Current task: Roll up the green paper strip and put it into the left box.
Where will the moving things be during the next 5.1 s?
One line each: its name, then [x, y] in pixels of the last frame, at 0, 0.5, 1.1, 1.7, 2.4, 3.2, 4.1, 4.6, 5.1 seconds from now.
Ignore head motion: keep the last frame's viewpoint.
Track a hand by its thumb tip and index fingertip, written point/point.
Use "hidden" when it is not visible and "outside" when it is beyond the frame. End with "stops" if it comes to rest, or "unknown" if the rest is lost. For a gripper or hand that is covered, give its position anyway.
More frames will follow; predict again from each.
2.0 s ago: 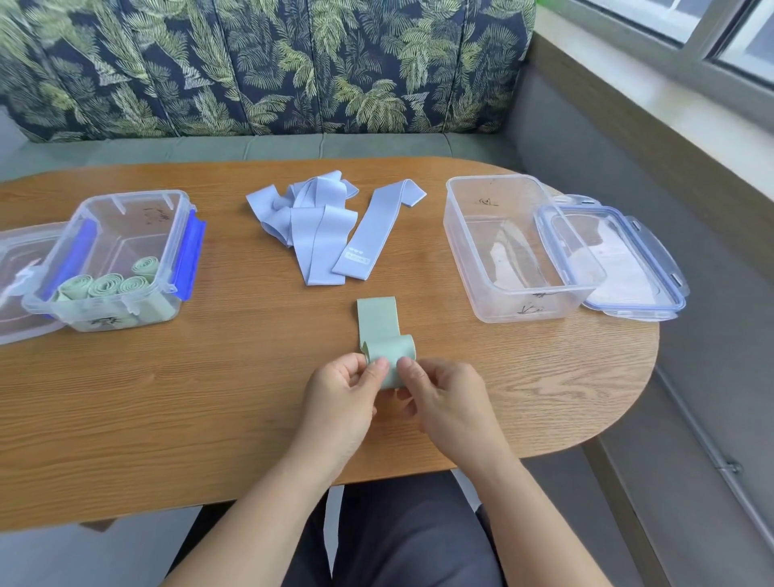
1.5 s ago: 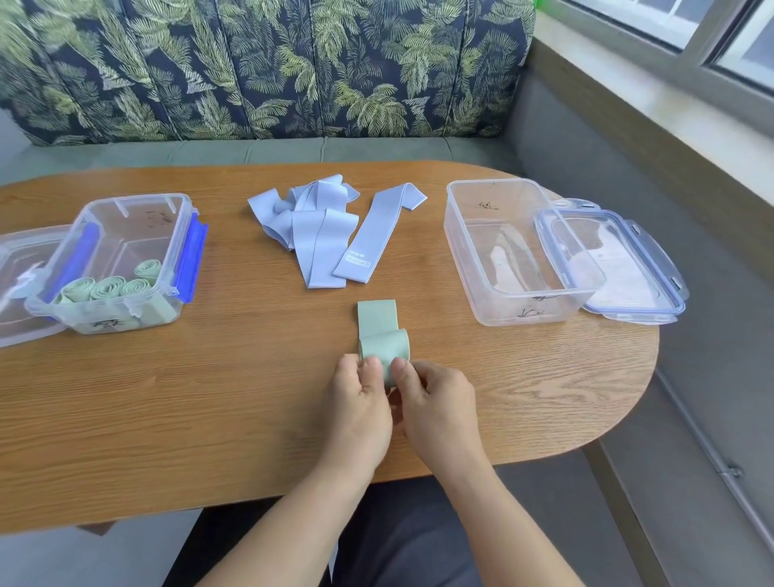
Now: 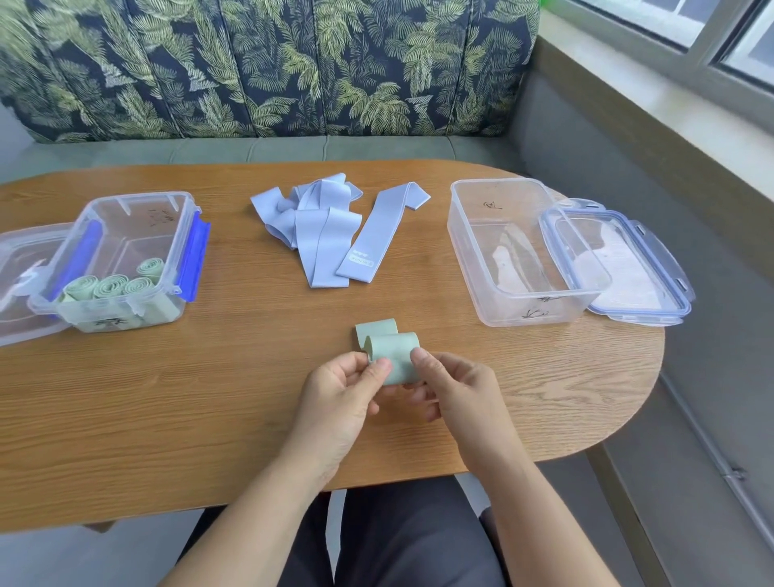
left hand: [389, 358]/[398, 367] [380, 361]/[396, 349] [385, 355]/[400, 348] [398, 368]/[396, 341] [391, 368]/[391, 346] [394, 371]/[394, 340] [408, 370]/[405, 357] [403, 376]/[397, 354] [402, 384]/[391, 357]
right hand: [412, 351]/[402, 367] [408, 356]/[398, 366] [401, 361]/[382, 359] [402, 347]/[395, 351] [398, 358]/[391, 370] [399, 345]/[395, 390] [403, 358]/[395, 362] [393, 373]/[397, 344] [399, 367]/[395, 350]

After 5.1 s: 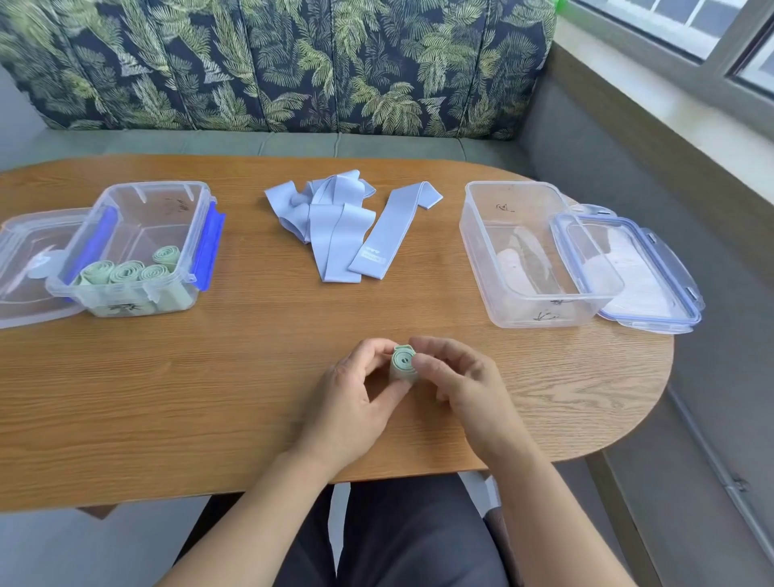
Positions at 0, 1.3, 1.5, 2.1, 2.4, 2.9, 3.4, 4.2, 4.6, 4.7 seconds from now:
green paper strip: [404, 362] [399, 374] [397, 374] [401, 363] [401, 365] [272, 319] [105, 270] [132, 238] [146, 261] [147, 262]
left hand: [414, 380]/[403, 353] [413, 386]/[398, 358] [412, 384]/[398, 362] [413, 383]/[395, 363] [410, 378]/[397, 362] [274, 341]/[274, 313] [120, 282]/[117, 260] [130, 246]/[109, 215] stops
right hand: [412, 363]/[408, 346] [389, 352]/[395, 363] [395, 351]/[396, 362] [391, 360]/[397, 369] [394, 372]/[395, 346] [255, 330]/[256, 314] [99, 268]/[73, 263] [127, 226]/[130, 219] [127, 251]/[146, 238] [124, 254]/[146, 240]

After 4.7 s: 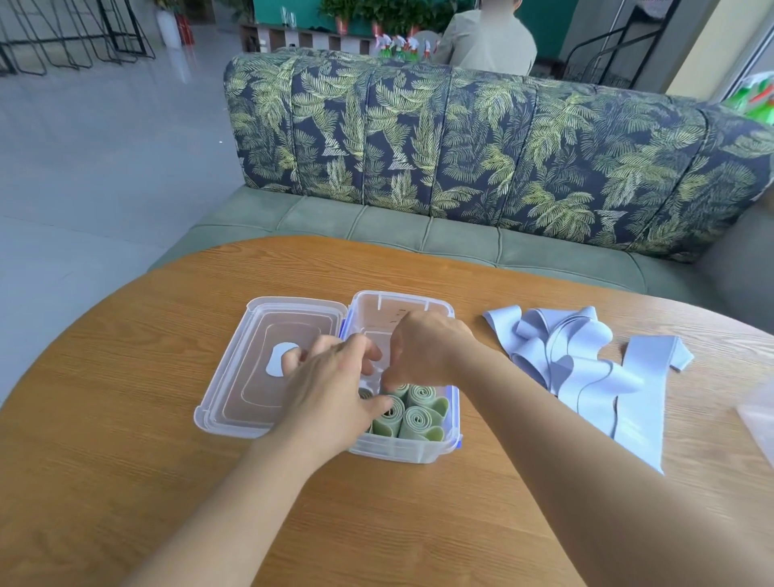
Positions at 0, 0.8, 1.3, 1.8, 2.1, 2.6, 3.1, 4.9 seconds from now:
left hand: [400, 383]/[381, 344] [377, 360]/[383, 326] [377, 358]/[386, 375] [381, 362]/[370, 390] [399, 374]/[385, 394] [399, 371]/[399, 374] [380, 354]/[392, 343] [417, 378]/[395, 361]
right hand: [379, 380]/[393, 362] [374, 385]/[406, 371] [394, 378]/[407, 384] [404, 376]/[401, 378] [403, 380]/[403, 376] [400, 388]/[398, 385] [404, 392]/[392, 369] [410, 385]/[401, 370]

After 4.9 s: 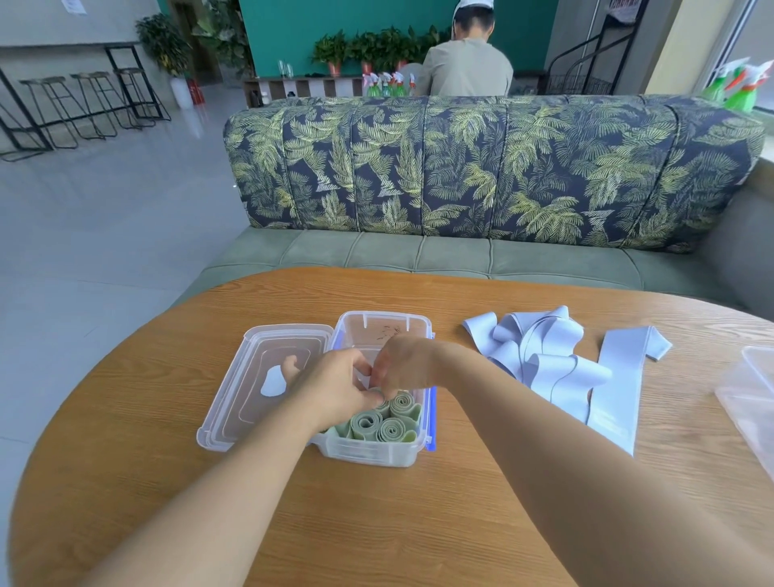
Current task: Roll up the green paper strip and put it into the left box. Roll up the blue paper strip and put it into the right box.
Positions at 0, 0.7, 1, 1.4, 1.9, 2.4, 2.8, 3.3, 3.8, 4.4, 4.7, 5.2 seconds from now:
blue paper strip: [620, 382] [620, 382] [620, 382] [620, 382] [620, 382] [620, 382] [631, 376] [692, 460] [759, 549] [659, 514] [672, 516] [672, 516]
left hand: [390, 386]/[370, 373] [354, 374]/[362, 364] [342, 361]/[359, 361] [343, 348]/[363, 339] [541, 454]/[531, 434] [593, 496]/[544, 407] [588, 505]/[556, 404] [710, 493]/[678, 418] outside [640, 504]/[663, 516] [611, 487]/[595, 450] [644, 507]/[673, 500]

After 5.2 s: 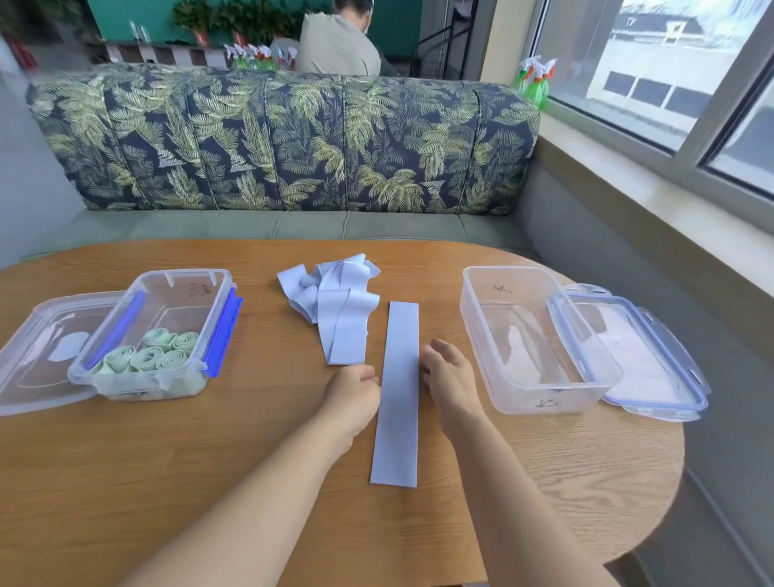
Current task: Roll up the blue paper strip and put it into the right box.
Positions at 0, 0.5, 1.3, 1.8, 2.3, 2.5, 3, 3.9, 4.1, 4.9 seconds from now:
left hand: [375, 385]/[385, 374] [374, 431]/[388, 423] [390, 490]/[389, 474] [392, 474]/[390, 482] [393, 472]/[390, 482] [392, 470]/[388, 483] [388, 462]/[388, 466] [391, 471]/[397, 474] [394, 473]/[400, 475] [391, 480]/[388, 478]
right hand: [422, 349]/[431, 339] [432, 440]/[425, 427] [399, 480]/[397, 469] [409, 472]/[411, 477] [410, 472]/[415, 479] [407, 471]/[418, 481] [407, 471]/[419, 475] [407, 479]/[410, 472] [410, 480]/[413, 481] [410, 467]/[416, 473]

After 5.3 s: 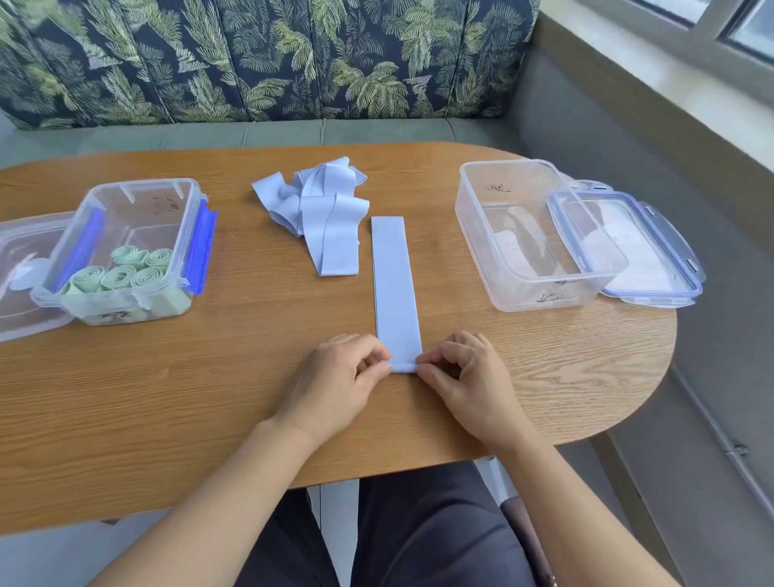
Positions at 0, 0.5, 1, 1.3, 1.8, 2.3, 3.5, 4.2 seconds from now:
left hand: [389, 364]/[389, 361] [385, 339]/[377, 344] [388, 357]/[382, 353] [388, 345]/[388, 351] [391, 341]/[385, 342] [388, 335]/[383, 343] [398, 329]/[400, 334] [385, 320]/[386, 337]
right hand: [417, 364]/[415, 362] [420, 342]/[427, 353] [423, 341]/[424, 355] [425, 337]/[429, 354] [424, 339]/[421, 347] [427, 332]/[434, 357] [427, 329]/[429, 347] [426, 313]/[428, 333]

